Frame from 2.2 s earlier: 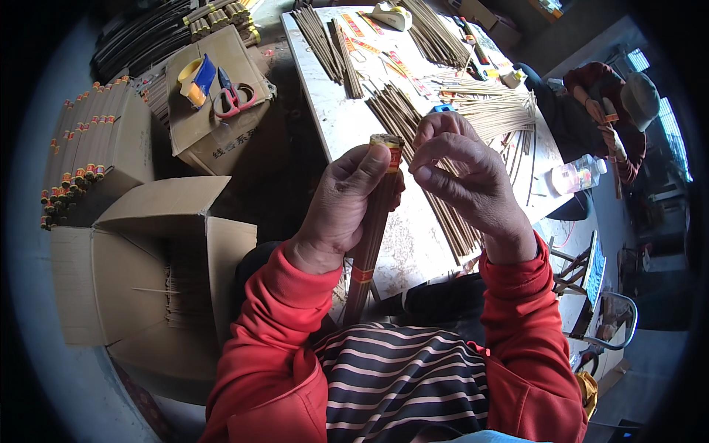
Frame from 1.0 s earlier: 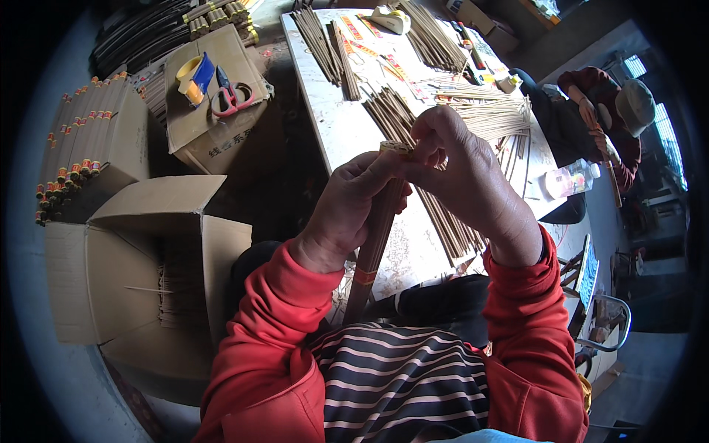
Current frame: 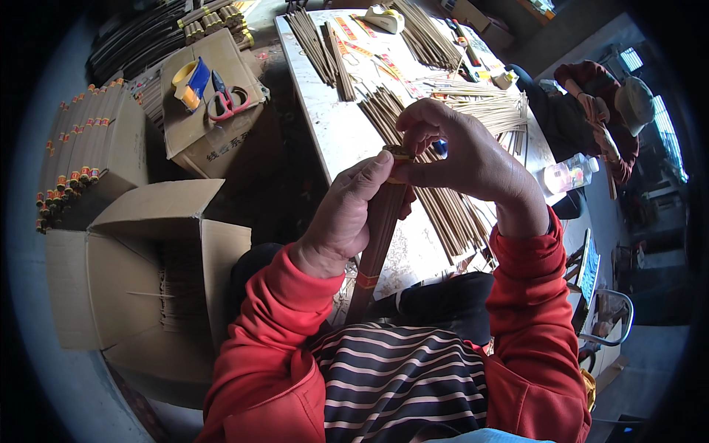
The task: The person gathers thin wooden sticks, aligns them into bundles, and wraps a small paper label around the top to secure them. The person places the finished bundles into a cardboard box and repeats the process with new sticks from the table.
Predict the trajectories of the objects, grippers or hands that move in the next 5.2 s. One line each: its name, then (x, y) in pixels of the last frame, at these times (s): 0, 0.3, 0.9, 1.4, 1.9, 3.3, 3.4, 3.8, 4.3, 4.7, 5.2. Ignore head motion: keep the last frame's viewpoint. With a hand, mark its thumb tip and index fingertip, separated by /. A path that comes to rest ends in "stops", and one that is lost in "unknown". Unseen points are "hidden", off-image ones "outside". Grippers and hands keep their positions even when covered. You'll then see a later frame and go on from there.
stick bundle with red and yellow labels: (378, 238) (379, 236) (371, 232) (343, 229) (473, 199) (557, 299) (576, 318) (501, 420) (454, 408) (451, 406) hidden
left hand: (379, 156)/(410, 163) (384, 158)/(409, 172) (354, 147)/(402, 165) (260, 96)/(347, 115) (555, 96)/(530, 65) (591, 270)/(572, 214) (559, 285)/(550, 247) (506, 260)/(500, 249) (494, 244)/(486, 227) (499, 246)/(492, 229) (452, 239)/(447, 240)
right hand: (398, 173)/(406, 128) (401, 177)/(396, 134) (401, 168)/(386, 138) (452, 199)/(441, 186) (513, 240)/(504, 228) (519, 357)/(530, 326) (538, 380)/(549, 360) (475, 428)/(482, 429) (436, 420)/(441, 421) (442, 413)/(447, 413) (504, 399)/(500, 396)

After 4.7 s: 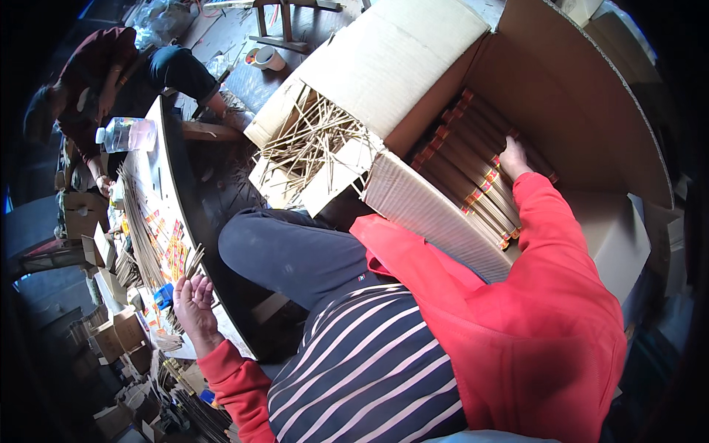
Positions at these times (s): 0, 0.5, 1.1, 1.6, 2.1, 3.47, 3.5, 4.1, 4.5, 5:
left hand: (184, 281)/(184, 276) (202, 318)/(205, 317) (269, 427)/(270, 425) (338, 420)/(338, 420) (352, 381)/(345, 380) (344, 385)/(342, 383) (347, 383)/(346, 382) (354, 386)/(354, 384) (365, 370)/(364, 367) (381, 366)/(375, 362)
right hand: (506, 150)/(509, 138) (462, 83)/(460, 86) (222, 341)/(216, 342) (246, 345)/(243, 347) (247, 344)/(247, 342) (253, 343)/(252, 341) stops

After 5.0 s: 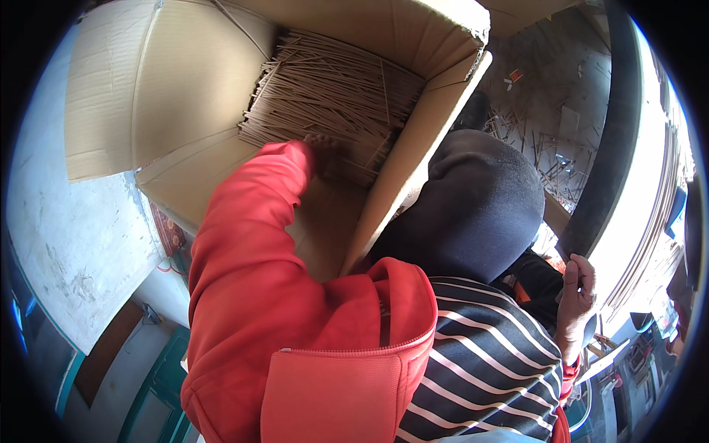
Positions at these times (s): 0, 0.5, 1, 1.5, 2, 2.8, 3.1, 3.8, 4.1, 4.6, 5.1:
bunch of loose wooden sticks: hidden hidden hidden hidden hidden (308, 124) (318, 85) (368, 135) hidden (673, 300) hidden
left hand: (328, 164)/(333, 150) (330, 165)/(338, 149) (331, 165)/(340, 137) (336, 164)/(339, 151) (333, 164)/(335, 152) (321, 137)/(327, 122) (324, 98)/(324, 79) (390, 126)/(397, 113) unknown

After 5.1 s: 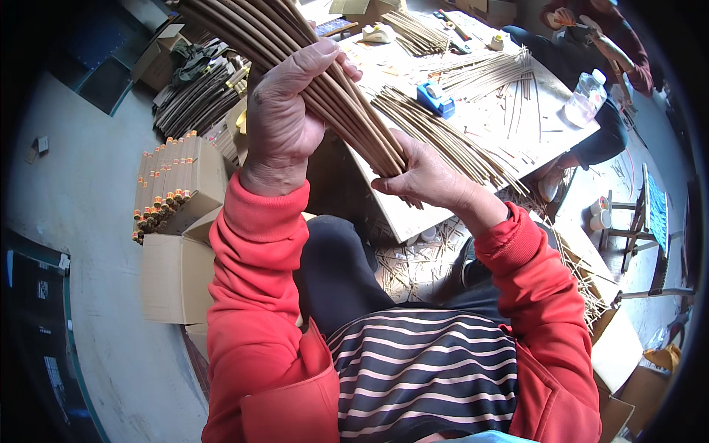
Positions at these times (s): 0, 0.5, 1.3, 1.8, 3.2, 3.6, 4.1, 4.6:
bunch of loose wooden sticks: (321, 89) (364, 87) (375, 159) (414, 202) (414, 213) (411, 212) (413, 214) (416, 215)
left hand: (325, 54)/(326, 36) (398, 90)/(382, 55) (369, 129)/(373, 127) (417, 196)/(424, 188) (406, 212)/(420, 204) (404, 209)/(418, 203) (410, 216)/(419, 206) (407, 214)/(418, 208)
right hand: (378, 188)/(373, 155) (378, 156)/(379, 130) (395, 209)/(397, 193) (433, 219)/(426, 217) (434, 227)/(428, 219) (435, 227)/(430, 223) (434, 228)/(427, 223) (445, 221)/(438, 229)

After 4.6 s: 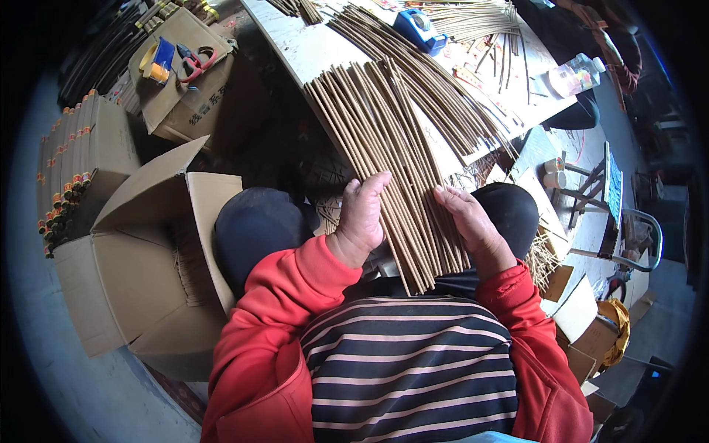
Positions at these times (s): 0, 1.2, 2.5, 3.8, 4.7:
left hand: (383, 174)/(395, 165) (409, 180)/(423, 176) (407, 175)/(425, 177) (388, 156)/(409, 147) (379, 165)/(389, 157)
right hand: (436, 187)/(423, 195) (430, 173)/(441, 207) outside (415, 218)/(406, 201) (430, 199)/(410, 195)

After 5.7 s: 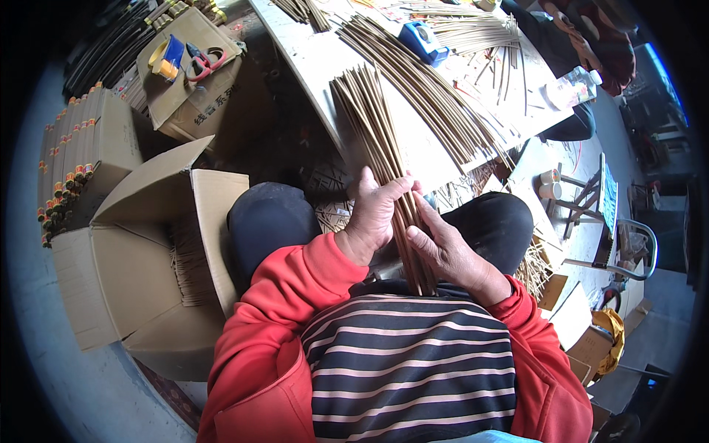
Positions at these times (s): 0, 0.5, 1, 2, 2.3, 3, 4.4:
bunch of loose wooden sticks: (393, 179) (399, 178) (399, 177) (396, 175) (395, 178) (396, 175) (386, 166)
left hand: (407, 178)/(404, 165) (407, 178)/(410, 167) (406, 184)/(419, 166) (411, 181)/(423, 179) (410, 184)/(424, 180) (413, 186)/(427, 182) (401, 176)/(401, 164)
right hand: (412, 228)/(412, 192) (414, 219)/(407, 208) (429, 207)/(415, 204) (423, 230)/(426, 204) (432, 219)/(434, 209) (390, 116)/(401, 125) (603, 238)/(609, 236)

